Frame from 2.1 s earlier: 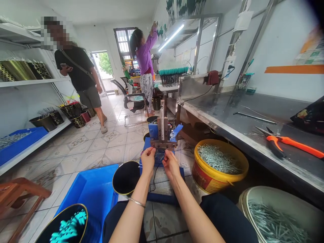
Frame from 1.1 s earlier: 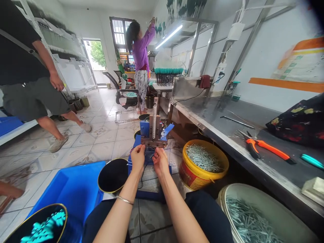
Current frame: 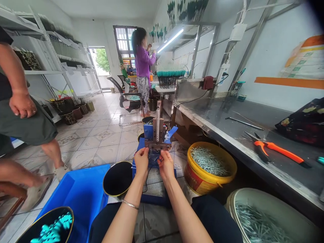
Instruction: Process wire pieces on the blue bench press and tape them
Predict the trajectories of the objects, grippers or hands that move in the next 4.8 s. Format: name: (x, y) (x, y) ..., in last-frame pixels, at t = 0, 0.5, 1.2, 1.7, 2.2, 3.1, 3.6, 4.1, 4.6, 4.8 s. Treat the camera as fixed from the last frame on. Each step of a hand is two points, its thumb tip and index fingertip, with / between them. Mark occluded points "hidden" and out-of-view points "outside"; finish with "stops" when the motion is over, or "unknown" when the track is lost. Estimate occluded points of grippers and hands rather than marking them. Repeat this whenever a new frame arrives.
left hand: (149, 148)/(149, 148) (149, 148)/(149, 148) (149, 148)/(149, 148) (147, 150)/(146, 149) (150, 149)/(143, 147) (154, 146)/(143, 143) (154, 146)/(141, 141) stops
right hand: (162, 151)/(163, 152) (162, 151)/(163, 152) (162, 151)/(163, 152) (161, 151)/(163, 152) (162, 151)/(163, 151) (162, 151)/(163, 151) (161, 150)/(163, 151) (160, 151)/(162, 152) (160, 153)/(164, 152) (170, 170)/(172, 167)

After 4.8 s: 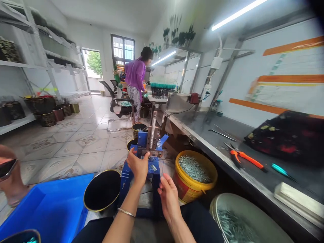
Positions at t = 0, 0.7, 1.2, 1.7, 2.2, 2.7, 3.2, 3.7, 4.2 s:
right hand: (162, 177)/(164, 173) (178, 185)/(178, 185) (160, 157)/(162, 157) stops

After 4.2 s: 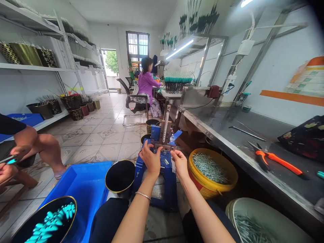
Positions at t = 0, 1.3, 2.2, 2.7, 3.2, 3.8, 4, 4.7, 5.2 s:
dark L-shaped hex key: (247, 133) (247, 133) (247, 133) (247, 133) (237, 125) (209, 149) (205, 151) (171, 161) (171, 158)
right hand: (172, 151)/(173, 152) (172, 151)/(174, 149) outside (315, 145)/(316, 145) (241, 125)/(244, 124) (211, 146)/(207, 145) (207, 148)/(203, 146) (175, 163)/(174, 165) (177, 161)/(178, 164)

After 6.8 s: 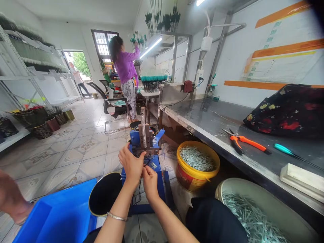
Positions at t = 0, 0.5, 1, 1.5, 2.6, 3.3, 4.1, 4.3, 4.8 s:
dark L-shaped hex key: (147, 163) (147, 162) (147, 165) (148, 164) (143, 165) (137, 164) (119, 151) (120, 152) (110, 157)
left hand: (143, 151)/(129, 143) (143, 151)/(130, 142) (144, 151)/(132, 140) (137, 151)/(127, 139) (136, 151)/(126, 139) (136, 151)/(126, 138) (118, 148)/(115, 145) (116, 150)/(114, 145) (119, 155)/(119, 153)
right hand: (142, 167)/(139, 169) (145, 164)/(142, 169) (146, 165)/(142, 168) (146, 164)/(143, 168) (145, 170)/(145, 170) (135, 165)/(132, 167) (130, 159)/(125, 161) (137, 162)/(133, 165) (117, 154)/(119, 157)

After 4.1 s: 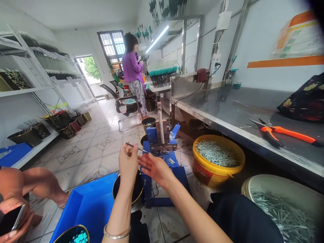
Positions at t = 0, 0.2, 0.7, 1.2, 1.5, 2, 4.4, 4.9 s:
dark L-shaped hex key: (138, 148) (138, 149) (130, 154) hidden hidden hidden hidden (128, 160)
left hand: (137, 145)/(133, 143) (135, 148)/(133, 143) (138, 152)/(138, 150) unknown
right hand: (149, 155)/(144, 158) (157, 159)/(153, 162) (136, 152)/(138, 154) (137, 152)/(142, 156) (141, 150)/(143, 154) (143, 149)/(143, 150) (143, 150)/(147, 151) (137, 160)/(138, 159)

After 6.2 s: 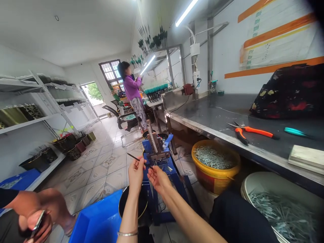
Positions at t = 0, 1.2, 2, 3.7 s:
dark L-shaped hex key: (138, 159) (143, 159) (145, 167) hidden
left hand: (143, 159)/(143, 157) (148, 157)/(147, 159) (147, 165)/(148, 166) unknown
right hand: (155, 166)/(154, 167) (162, 161)/(161, 162) (161, 159)/(160, 163) (138, 163)/(136, 166)

